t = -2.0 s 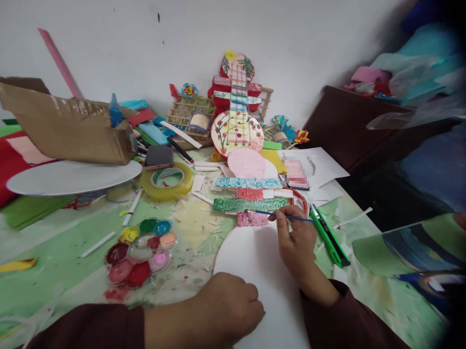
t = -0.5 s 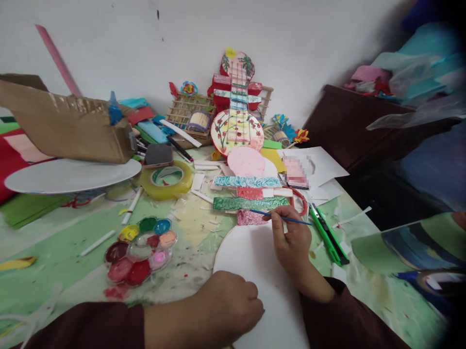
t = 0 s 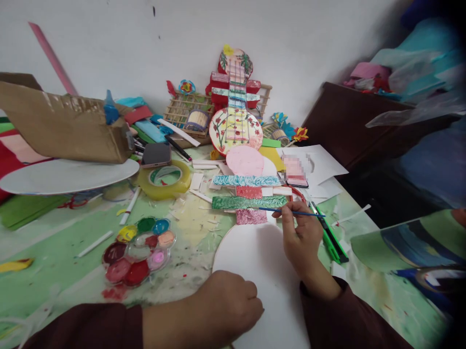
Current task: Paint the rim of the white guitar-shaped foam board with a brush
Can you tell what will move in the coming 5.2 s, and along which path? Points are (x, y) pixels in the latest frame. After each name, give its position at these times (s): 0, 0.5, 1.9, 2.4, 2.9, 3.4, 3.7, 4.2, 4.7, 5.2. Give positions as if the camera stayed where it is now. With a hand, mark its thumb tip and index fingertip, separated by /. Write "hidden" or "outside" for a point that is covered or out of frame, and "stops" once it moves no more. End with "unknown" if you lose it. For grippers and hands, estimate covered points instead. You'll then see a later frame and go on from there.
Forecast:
blue-handled paintbrush: (293, 212) (290, 212) (281, 217) (280, 216) (293, 212) (294, 211) (301, 212) (288, 214) (287, 213) (299, 211)
left hand: (250, 305)/(244, 318) (250, 306)/(245, 319) (250, 306)/(244, 317) (251, 307)/(245, 318) (257, 301)/(245, 316) stops
right hand: (285, 207)/(277, 215) (282, 208)/(274, 216) (274, 212)/(269, 222) (275, 211)/(268, 220) (289, 207)/(280, 216) (288, 206)/(283, 215) (293, 207)/(285, 215) (282, 210)/(276, 217) (282, 209)/(276, 217) (294, 208)/(285, 213)

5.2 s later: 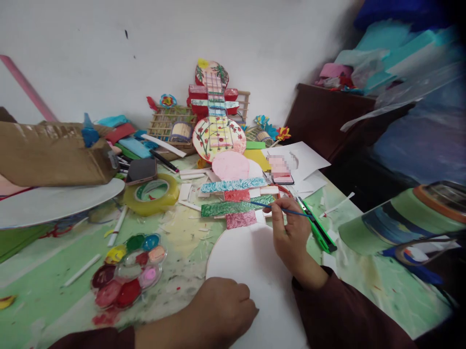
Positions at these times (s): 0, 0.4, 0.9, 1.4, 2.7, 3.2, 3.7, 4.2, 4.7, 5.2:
blue-handled paintbrush: (280, 208) (291, 206) (308, 204) (331, 242) (351, 244) (341, 246) (328, 233) (336, 257) (305, 273) (318, 275)
white guitar-shaped foam board: (245, 248) (245, 248) (250, 247) (250, 252) (258, 248) (254, 240) (252, 237) (255, 232) (255, 231) (257, 236)
left hand: (252, 303)/(241, 321) (259, 310)/(240, 327) (219, 247)/(218, 254) (214, 242)/(211, 237) (218, 301)/(210, 267) (223, 258)/(218, 256) (228, 267)/(226, 264) (231, 260)/(222, 267) (221, 252)/(215, 273) (217, 259)/(218, 265)
right hand: (275, 206)/(268, 212) (287, 204)/(279, 206) (305, 203)/(293, 200) (331, 251)/(315, 250) (339, 258)/(340, 240) (315, 249)/(324, 236) (308, 241)/(316, 229) (317, 271)/(324, 256) (303, 296)/(300, 284) (313, 286)/(305, 272)

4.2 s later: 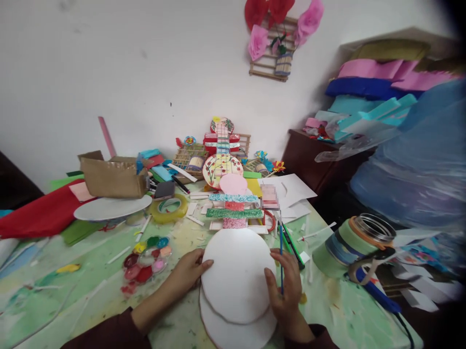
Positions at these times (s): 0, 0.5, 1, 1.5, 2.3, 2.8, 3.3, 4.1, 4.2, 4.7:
blue-handled paintbrush: (281, 260) (260, 270) (268, 272) (242, 278) (256, 263) (267, 266) (264, 270) (248, 283) stops
yellow paper scrap: (68, 269) (68, 269) (68, 269) (68, 269) (68, 269) (78, 259) (88, 249) (208, 266) (209, 266) (208, 270)
left hand: (214, 259)/(209, 265) (208, 252)/(202, 267) (206, 259)/(206, 264) (220, 304)/(214, 310) (216, 294)/(211, 299) (120, 244)/(122, 240) (89, 252)/(88, 256) (209, 268)/(205, 271) (209, 269)/(206, 270) (211, 277)/(207, 267)
right hand: (270, 271)/(271, 257) (258, 288)/(253, 274) (266, 282)/(258, 267) (254, 289)/(250, 283) (264, 261)/(266, 263) (277, 264)/(277, 266) (273, 269)/(274, 270) (261, 285)/(256, 285) (261, 284)/(255, 286) (264, 286)/(257, 288)

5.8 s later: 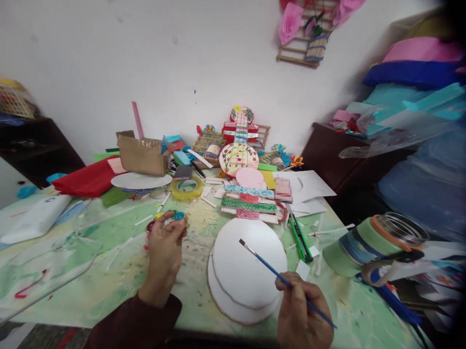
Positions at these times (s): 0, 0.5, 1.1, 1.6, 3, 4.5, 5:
blue-handled paintbrush: (282, 279) (265, 265) (261, 270) (250, 282) (266, 265) (260, 270) (259, 271)
yellow paper scrap: (185, 220) (231, 237) (229, 233) (225, 238) (234, 236) stops
left hand: (197, 221)/(182, 215) (230, 234)/(220, 224) (230, 235)/(219, 225) (229, 236)/(219, 224) (235, 242)/(229, 230) (231, 240)/(224, 231) (231, 240)/(224, 232)
right hand: (291, 283)/(285, 286) (276, 267)/(270, 268) (269, 275)/(264, 274) (254, 291)/(248, 286) (276, 268)/(272, 269) (271, 277)/(265, 276) (269, 279)/(263, 278)

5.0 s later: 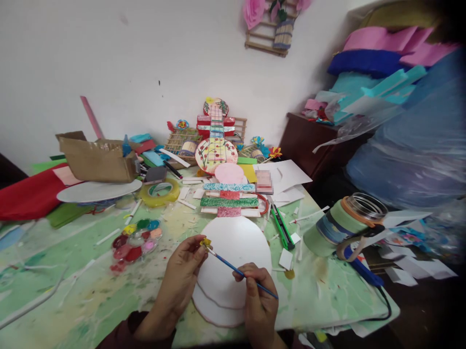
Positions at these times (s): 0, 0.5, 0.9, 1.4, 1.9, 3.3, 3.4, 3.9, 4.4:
blue-handled paintbrush: (240, 272) (238, 274) (268, 259) (253, 266) (251, 275) (251, 253) (249, 253) (257, 258) (251, 258)
yellow paper scrap: (206, 243) (200, 245) (180, 232) (212, 248) (209, 247) hidden hidden hidden hidden
left hand: (208, 246)/(202, 236) (204, 246)/(195, 243) (180, 232)/(172, 232) (209, 250)/(205, 243) (212, 252)/(206, 243) unknown
right hand: (251, 279)/(245, 279) (248, 279)/(240, 280) (284, 263)/(279, 266) (266, 267)/(261, 270) (259, 277)/(253, 278) (265, 253)/(263, 257) (262, 254)/(260, 257) (268, 261)/(265, 261) (262, 260)/(260, 261)

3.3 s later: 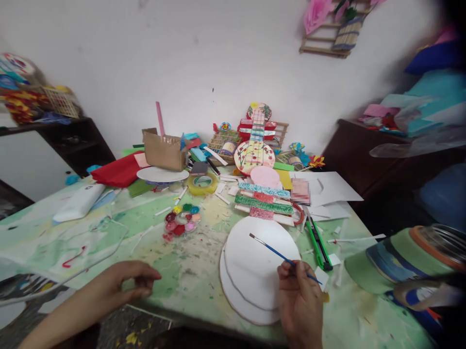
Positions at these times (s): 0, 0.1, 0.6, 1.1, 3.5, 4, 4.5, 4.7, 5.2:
blue-handled paintbrush: (285, 259) (283, 259) (290, 266) (282, 264) (279, 262) (281, 264) (283, 260) (300, 272) (276, 272)
light blue paper strip: (104, 200) (104, 200) (104, 200) (104, 200) (104, 200) (155, 222) (223, 251) (257, 266) (252, 294)
right hand: (300, 262)/(297, 266) (298, 263)/(294, 266) (304, 272)/(298, 272) (295, 269)/(292, 270) (294, 265)/(289, 267) (296, 267)/(291, 268) (302, 266)/(297, 268) (321, 281)/(313, 280) (292, 276)/(284, 277)

